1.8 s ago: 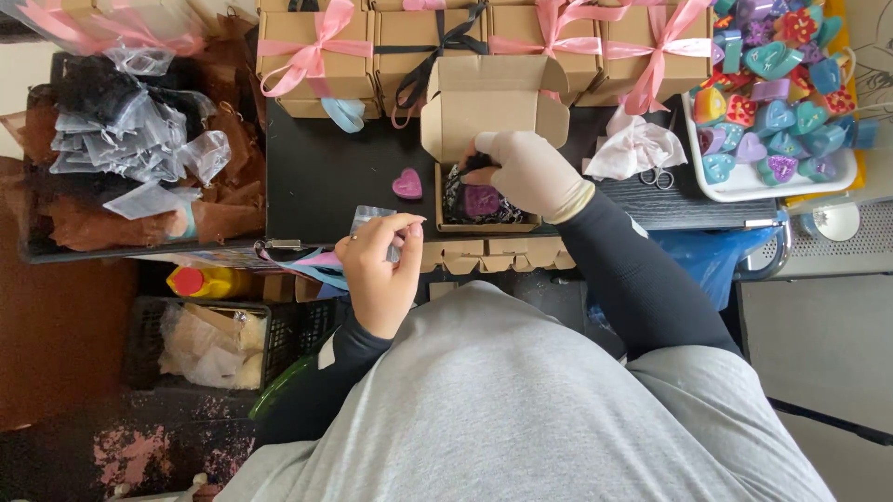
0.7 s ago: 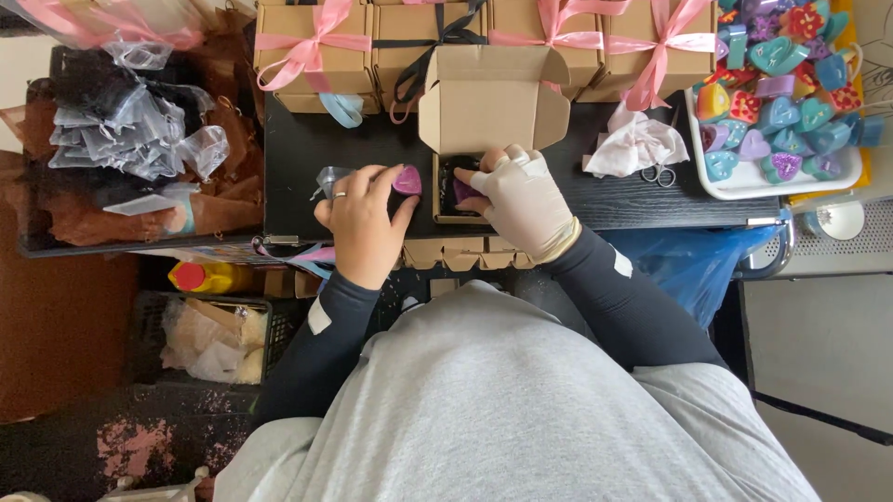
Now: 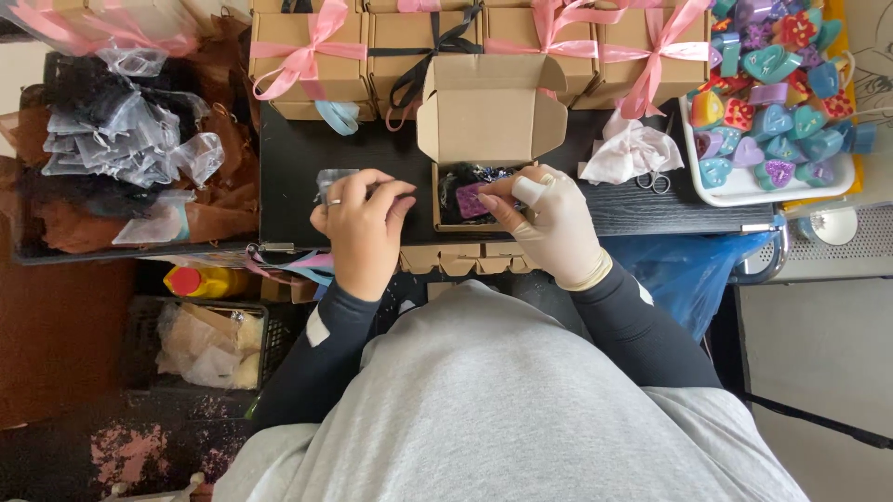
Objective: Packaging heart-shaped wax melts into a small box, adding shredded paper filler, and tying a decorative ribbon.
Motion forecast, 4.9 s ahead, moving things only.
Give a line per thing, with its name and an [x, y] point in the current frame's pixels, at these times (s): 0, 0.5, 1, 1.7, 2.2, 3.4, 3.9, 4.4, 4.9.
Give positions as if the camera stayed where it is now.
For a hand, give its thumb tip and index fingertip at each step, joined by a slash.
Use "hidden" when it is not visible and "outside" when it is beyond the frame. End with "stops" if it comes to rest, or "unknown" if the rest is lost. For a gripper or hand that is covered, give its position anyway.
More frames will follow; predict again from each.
pink heart-shaped wax melt: [406, 195] [387, 200] [367, 205] [489, 249] [489, 243] [508, 247] [499, 264] [466, 264] [440, 274]
sheer silver drawstring pouch: [333, 181] [361, 165] [300, 193] [419, 243] [445, 261] [462, 263] [471, 286] [466, 280] [454, 269]
left hand: [413, 204]/[407, 189] [421, 195]/[411, 172] [395, 215]/[365, 184] [446, 297]/[429, 208] [459, 284]/[447, 217] [432, 254]/[431, 255] [449, 278]/[477, 267] [460, 279]/[487, 266] [449, 230]/[465, 238]
right hand: [484, 202]/[488, 192] [470, 208]/[475, 199] [466, 215]/[471, 205] [500, 273]/[470, 208] [486, 280]/[479, 222] [497, 275]/[489, 229] [500, 292]/[484, 244] [499, 289]/[506, 269] [496, 275]/[489, 259]

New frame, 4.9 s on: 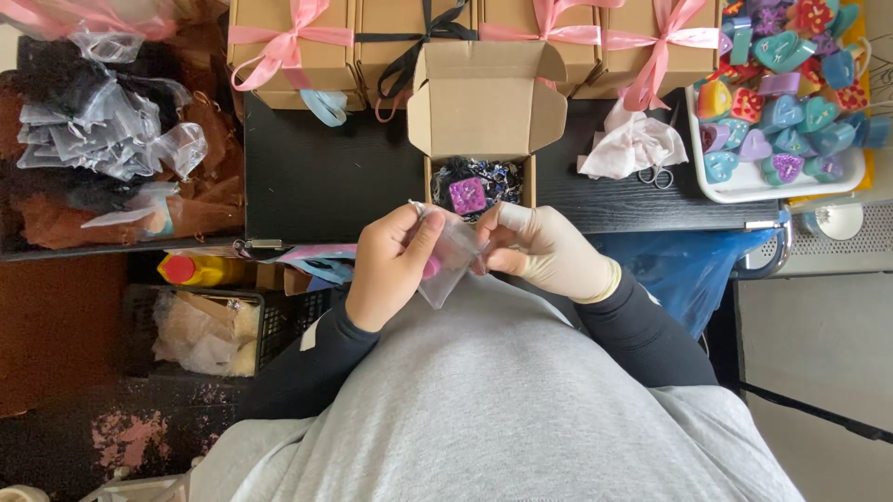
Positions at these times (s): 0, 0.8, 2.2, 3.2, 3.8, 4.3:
pink heart-shaped wax melt: [431, 265] [407, 252] [489, 200] hidden hidden hidden
sheer silver drawstring pouch: [446, 258] [419, 256] [487, 190] [507, 195] stops
left hand: [441, 219]/[458, 226] [374, 193]/[402, 193] [463, 224]/[459, 217] [493, 203]/[498, 190] [498, 204]/[507, 185] [499, 205]/[506, 190]
right hand: [490, 264]/[483, 248] [500, 301]/[506, 250] [501, 180]/[502, 165] [512, 236]/[530, 204] [497, 242]/[525, 196] [496, 239]/[526, 177]

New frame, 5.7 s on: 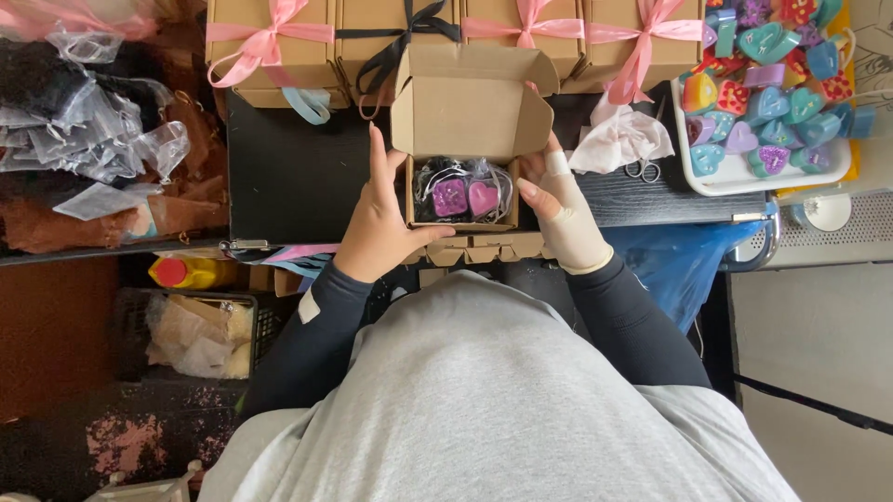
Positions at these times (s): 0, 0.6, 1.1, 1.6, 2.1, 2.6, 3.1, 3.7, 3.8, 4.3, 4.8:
small kraft cardboard box: [466, 160] [474, 226] [478, 239] [482, 237] [472, 248] [456, 186] [449, 175] stops
pink heart-shaped wax melt: [483, 198] [497, 225] hidden hidden hidden hidden hidden hidden hidden hidden hidden
sheer silver drawstring pouch: [483, 191] [497, 224] hidden hidden hidden hidden hidden hidden hidden hidden hidden
purple square wax melt: [449, 198] [455, 226] hidden hidden hidden hidden hidden hidden hidden hidden hidden
left hand: [457, 232]/[367, 126] [457, 243]/[419, 160] [463, 280]/[435, 217] [460, 271]/[393, 163] [452, 275]/[428, 243] [345, 239]/[329, 237] [251, 263]/[226, 268] [229, 263]/[225, 266] [227, 259]/[223, 266] [231, 258]/[228, 260] [223, 256]/[217, 260]
right hand: [522, 187]/[527, 110] [508, 288]/[530, 172] [508, 274]/[527, 207] [508, 273]/[560, 162] [505, 280]/[508, 244] [498, 221]/[476, 190] [458, 230]/[467, 177] [460, 228]/[466, 178] [460, 228]/[466, 178] [461, 225]/[465, 177] [463, 220]/[468, 175]

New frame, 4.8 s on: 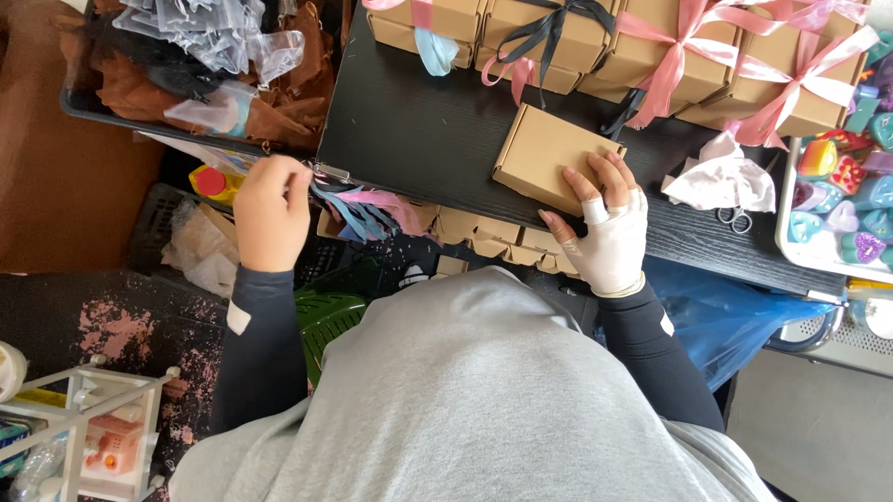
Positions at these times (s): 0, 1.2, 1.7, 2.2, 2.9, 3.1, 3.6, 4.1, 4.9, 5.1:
small kraft cardboard box: [557, 162] [561, 165] [561, 165] [561, 165] [561, 165] [561, 165] [561, 165] [556, 165] [549, 211] [537, 215]
black satin ribbon: [310, 170] [480, 225] [508, 214] [562, 271] [517, 275] [526, 288] [522, 240] [493, 241] [539, 218] [551, 212]
left hand: [309, 172]/[303, 174] [464, 217]/[468, 218] [461, 198]/[459, 196] [454, 236]/[453, 220] [469, 338]/[476, 270] [512, 262]/[539, 243] [429, 200]/[429, 166] [442, 239]/[463, 244] [512, 213]/[521, 168] [504, 214]/[516, 173]
right hand: [544, 214]/[571, 171] [494, 251]/[490, 241] [544, 242]/[543, 248] [649, 325]/[654, 317] [552, 293]/[549, 301] [540, 305]/[543, 295] [620, 280]/[620, 279] [549, 225]/[598, 141] [562, 226]/[526, 232] [573, 224]/[551, 232]

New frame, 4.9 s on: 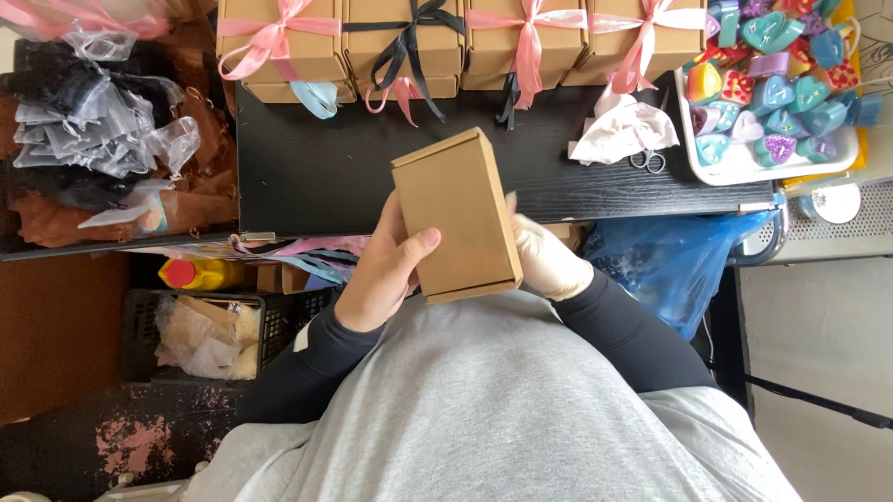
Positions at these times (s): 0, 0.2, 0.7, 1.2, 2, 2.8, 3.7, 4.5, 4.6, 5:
small kraft cardboard box: [456, 216] [449, 222] [431, 191] [433, 189] [441, 195] [435, 202] [449, 204] [455, 197] [457, 197] [463, 196]
black satin ribbon: [467, 218] [475, 209] [498, 186] [504, 188] [450, 193] [561, 169] [578, 172] [564, 202] [527, 238] [461, 212]
left hand: [429, 227]/[431, 179] [423, 229]/[430, 184] [421, 194]/[366, 147] [383, 194]/[348, 115] [451, 269]/[437, 124] [438, 269]/[466, 186] [451, 273]/[486, 191] [472, 266]/[487, 184] [483, 266]/[486, 180] [500, 223]/[494, 182]
right hand: [491, 218]/[463, 233] [502, 212]/[485, 226] [529, 182]/[532, 200] [489, 198]/[506, 157] [460, 169]/[440, 167] [600, 131]/[587, 130] [648, 135]/[628, 121] [638, 212]/[672, 115] [552, 260]/[562, 162] [393, 299]/[349, 247]

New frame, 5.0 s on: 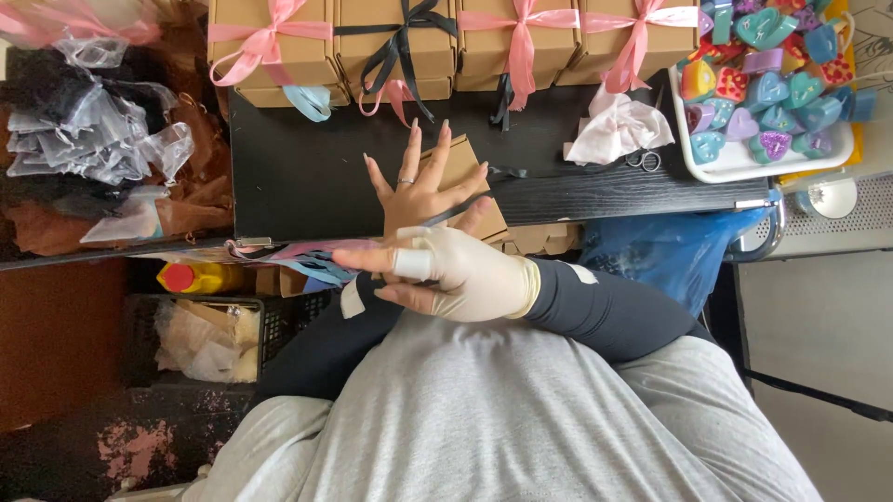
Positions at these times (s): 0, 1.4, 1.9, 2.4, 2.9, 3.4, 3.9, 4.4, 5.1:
small kraft cardboard box: [458, 192] [479, 206] [495, 217] [496, 219] [498, 228] [536, 235] [573, 159] [491, 218] [456, 199]
black satin ribbon: [453, 209] [470, 218] [481, 220] [483, 223] [493, 232] [522, 237] [547, 156] [494, 232] [455, 204]
left hand: [496, 219]/[489, 178] [455, 201]/[444, 162] [452, 212]/[454, 171] [466, 213]/[456, 172] [454, 211]/[454, 172] [425, 239]/[425, 224] [485, 268]/[511, 267] [428, 224]/[446, 190] [442, 195]/[403, 149]
right hand: [387, 298]/[341, 246] [492, 207]/[521, 206] [521, 236]/[542, 248] [540, 231]/[530, 258] [542, 235]/[547, 258] [575, 226]/[553, 228] [568, 191]/[528, 201] [549, 221]/[543, 235] [510, 186]/[525, 207]

